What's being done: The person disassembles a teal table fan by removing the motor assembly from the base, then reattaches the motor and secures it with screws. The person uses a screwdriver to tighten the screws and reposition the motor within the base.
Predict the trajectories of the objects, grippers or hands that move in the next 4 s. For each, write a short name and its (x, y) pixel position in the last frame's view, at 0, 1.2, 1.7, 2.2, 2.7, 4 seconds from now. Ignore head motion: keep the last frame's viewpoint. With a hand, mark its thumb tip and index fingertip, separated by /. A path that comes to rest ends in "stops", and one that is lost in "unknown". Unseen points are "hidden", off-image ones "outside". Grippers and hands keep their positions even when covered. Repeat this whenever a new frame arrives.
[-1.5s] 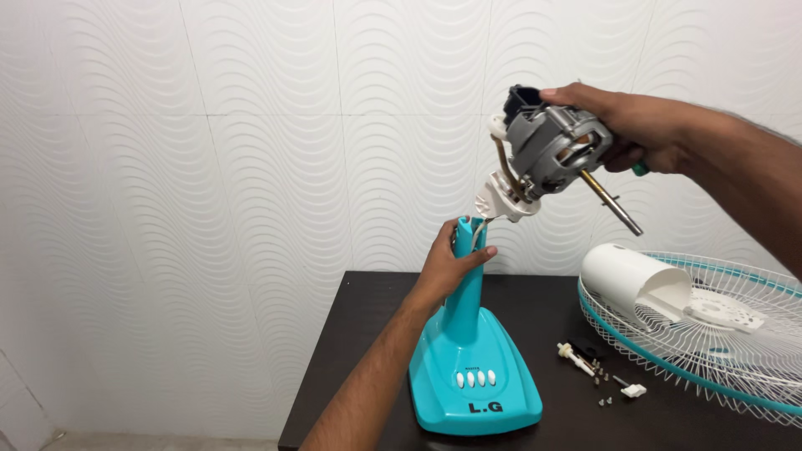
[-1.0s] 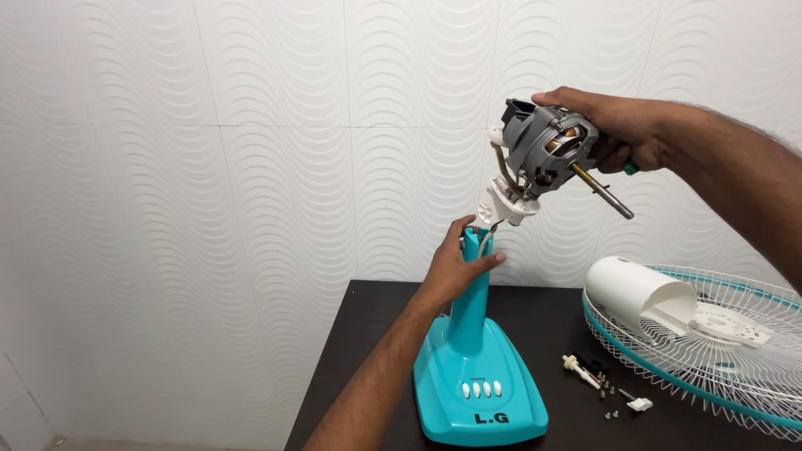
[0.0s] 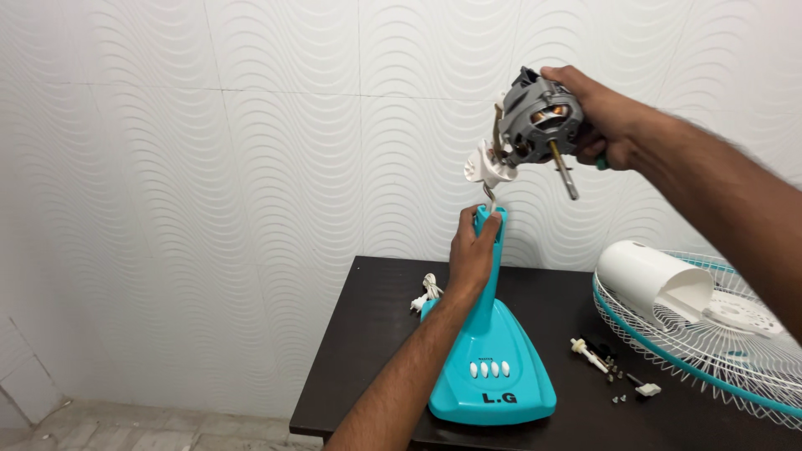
grey fan motor assembly: (539, 121) (569, 296) (555, 302) (565, 239) (555, 209) (534, 268)
green-handled screwdriver: (601, 163) (622, 325) (617, 333) (633, 253) (623, 212) (590, 281)
left hand: (496, 214)/(486, 209) (531, 332)/(528, 325) (524, 329)/(530, 323) (521, 326)/(521, 316) (521, 327)/(517, 314) (530, 354)/(524, 353)
right hand: (548, 66)/(557, 125) (605, 316)/(588, 286) (571, 326)/(583, 278) (595, 234)/(581, 226) (583, 188)/(569, 194) (539, 275)/(551, 237)

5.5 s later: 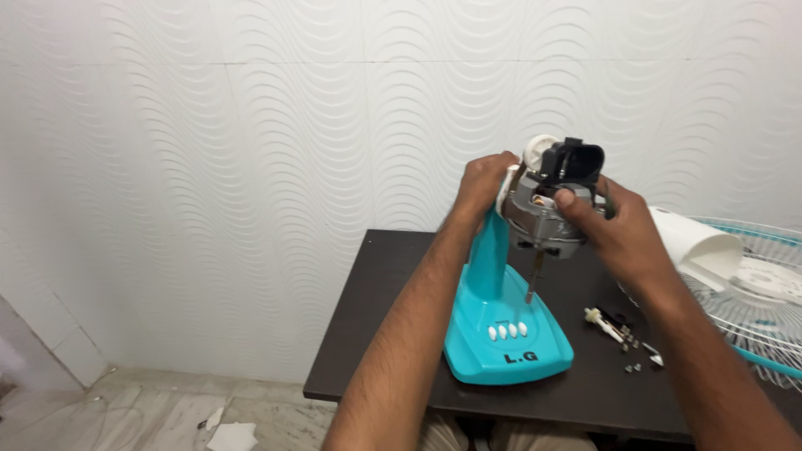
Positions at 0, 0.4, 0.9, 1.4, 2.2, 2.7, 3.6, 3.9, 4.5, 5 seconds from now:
grey fan motor assembly: (550, 210) (552, 222) (556, 226) (560, 196) (558, 107) (564, 112) (571, 182) (562, 191) (591, 142) (563, 96)
teal fan base: (497, 307) (500, 308) (499, 305) (498, 304) (497, 301) (500, 302) (501, 301) (497, 300) (478, 305) (473, 305)
green-handled screwdriver: (606, 208) (611, 225) (613, 235) (629, 182) (649, 122) (639, 129) (621, 141) (616, 153) (622, 83) (639, 95)
left hand: (515, 159)/(522, 174) (511, 160)/(521, 176) (510, 156)/(522, 172) (486, 159)/(511, 164) (486, 163)/(512, 165) (491, 157)/(513, 160) (511, 156)/(523, 165) (494, 153)/(520, 161) (476, 181)/(485, 156) (463, 196)/(478, 158)
right hand: (558, 198)/(555, 191) (572, 206)/(562, 202) (580, 219)/(570, 218) (588, 160)/(585, 192) (540, 54)/(574, 122) (540, 66)/(553, 114) (578, 145)/(582, 176) (570, 151)/(580, 181) (603, 92)/(595, 135) (538, 44)/(564, 95)

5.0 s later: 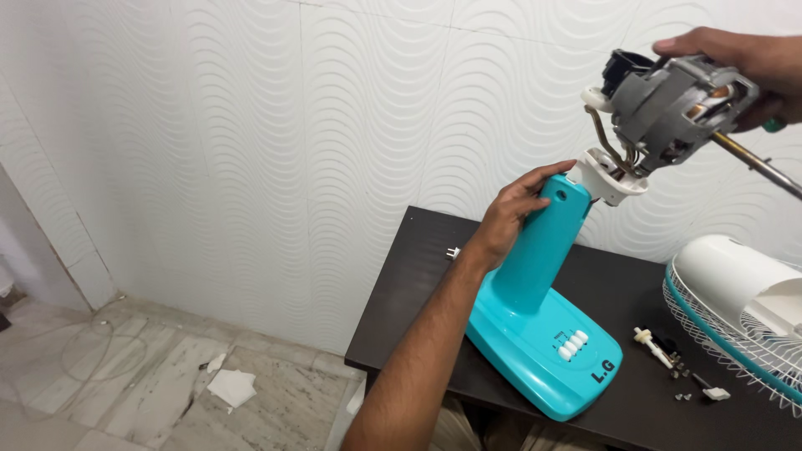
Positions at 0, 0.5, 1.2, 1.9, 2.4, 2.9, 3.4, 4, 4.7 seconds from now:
grey fan motor assembly: (677, 113) (659, 104) (664, 118) (664, 149) (683, 234) (675, 273) (623, 305) (654, 322) (666, 330)
teal fan base: (534, 316) (531, 318) (531, 318) (539, 320) (538, 322) (540, 320) (559, 327) (559, 323) (561, 317)
green-handled screwdriver: (772, 125) (747, 108) (745, 136) (737, 182) (766, 209) (756, 280) (744, 307) (727, 345) hidden
left hand: (547, 201)/(570, 164) (550, 164)/(570, 164) (556, 160)/(580, 166) (583, 142)/(573, 183) (567, 153)/(589, 179) (566, 157)/(589, 184) (602, 180)/(609, 173) (593, 213)/(587, 179) (585, 216)/(574, 178)
right hand: (667, 51)/(676, 111) (635, 49)/(650, 96) (648, 61)/(657, 126) (681, 86)/(674, 139) (751, 202)/(684, 210) (750, 287)/(693, 264) (646, 341)/(652, 272) (730, 343)/(666, 303) (746, 345)/(675, 299)

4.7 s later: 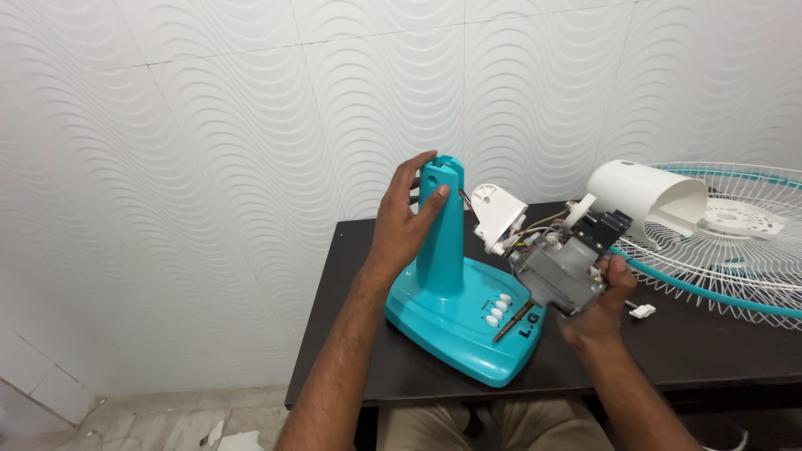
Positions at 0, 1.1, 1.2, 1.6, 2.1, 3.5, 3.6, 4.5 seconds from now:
grey fan motor assembly: (564, 267) (560, 270) (562, 267) (554, 275) (540, 275) (490, 245) (490, 244) (497, 251)
green-handled screwdriver: hidden (615, 264) (608, 267) (596, 282) (620, 317) (588, 288) (587, 284) (576, 261)
white plastic shaft pin: (581, 287) (581, 287) (581, 287) (581, 287) (581, 287) (583, 295) (582, 292) (553, 279)
left hand: (447, 190)/(434, 155) (535, 280)/(506, 245) (570, 277)/(548, 222) (587, 225)/(578, 228) (548, 219)/(548, 224) (474, 166)/(486, 194) (475, 167)/(487, 196) (486, 173)/(495, 203)
right hand: (625, 260)/(568, 235) (592, 280)/(560, 230) (590, 278)/(562, 229) (566, 284)/(554, 253) (588, 307)/(588, 259) (586, 306)/(607, 299) (588, 303)/(603, 295) (561, 278)/(566, 273)

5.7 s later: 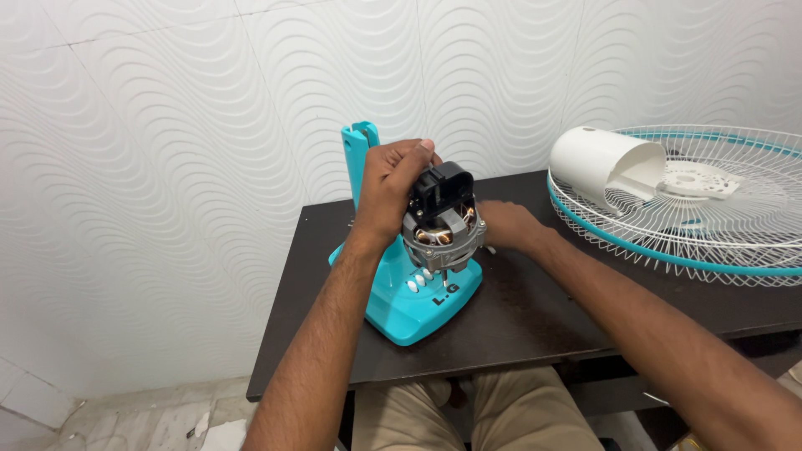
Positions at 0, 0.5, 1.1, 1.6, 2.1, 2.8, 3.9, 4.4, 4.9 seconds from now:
grey fan motor assembly: (442, 223) (439, 226) (435, 208) (447, 227) (458, 245) (441, 273) (391, 279) (401, 281) (417, 279)
green-handled screwdriver: hidden hidden (458, 199) hidden hidden hidden (454, 282) (464, 282) (476, 283)
small white plastic gear: hidden hidden hidden hidden hidden (478, 252) (435, 248) (444, 249) (454, 251)
left hand: (427, 143)/(439, 177) (424, 148)/(437, 179) (415, 145)/(436, 173) (444, 170)/(458, 188) (460, 183)/(463, 203) (438, 233)/(424, 217) (341, 252)/(365, 253) (338, 269)/(362, 234) (401, 303)/(366, 237)
right hand: (470, 235)/(475, 220) (411, 219)/(408, 216) (452, 211)/(449, 202) (469, 236)/(458, 227) (479, 249)/(475, 238) (479, 261)/(477, 243) (432, 257)/(433, 243) (442, 260)/(439, 246) (453, 262)/(453, 245)

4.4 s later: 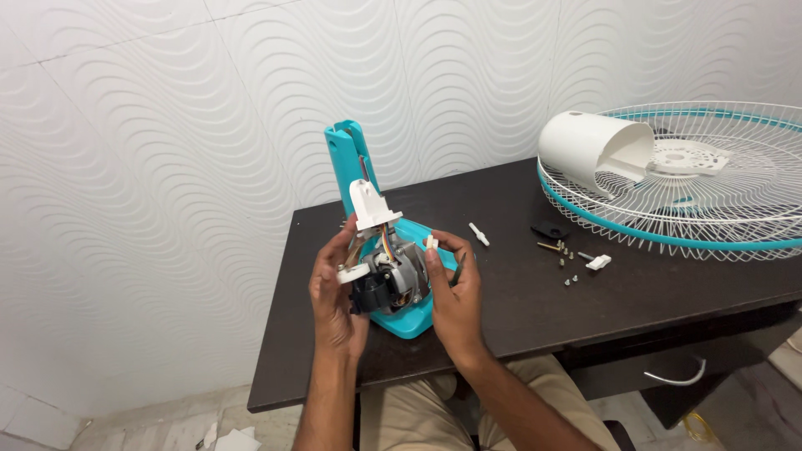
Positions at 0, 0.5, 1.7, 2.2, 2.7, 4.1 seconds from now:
green-handled screwdriver: (454, 276) (466, 275) (577, 316) (489, 232) (572, 258) (594, 373)
small white plastic gear: (431, 243) (442, 245) (494, 304) (483, 310) (485, 294) (519, 313)
white plastic shaft pin: (479, 234) (479, 234) (479, 234) (480, 236) (525, 248) (512, 309)
left hand: (324, 271)/(348, 234) (389, 301)/(351, 236) (479, 295)/(490, 286) (468, 301)/(477, 292) (465, 287)/(481, 278) (508, 301)/(512, 307)
right hand: (431, 254)/(427, 241) (441, 256)/(441, 239) (512, 319)/(536, 253) (480, 249)/(496, 243) (542, 261)/(539, 240) (535, 336)/(543, 294)

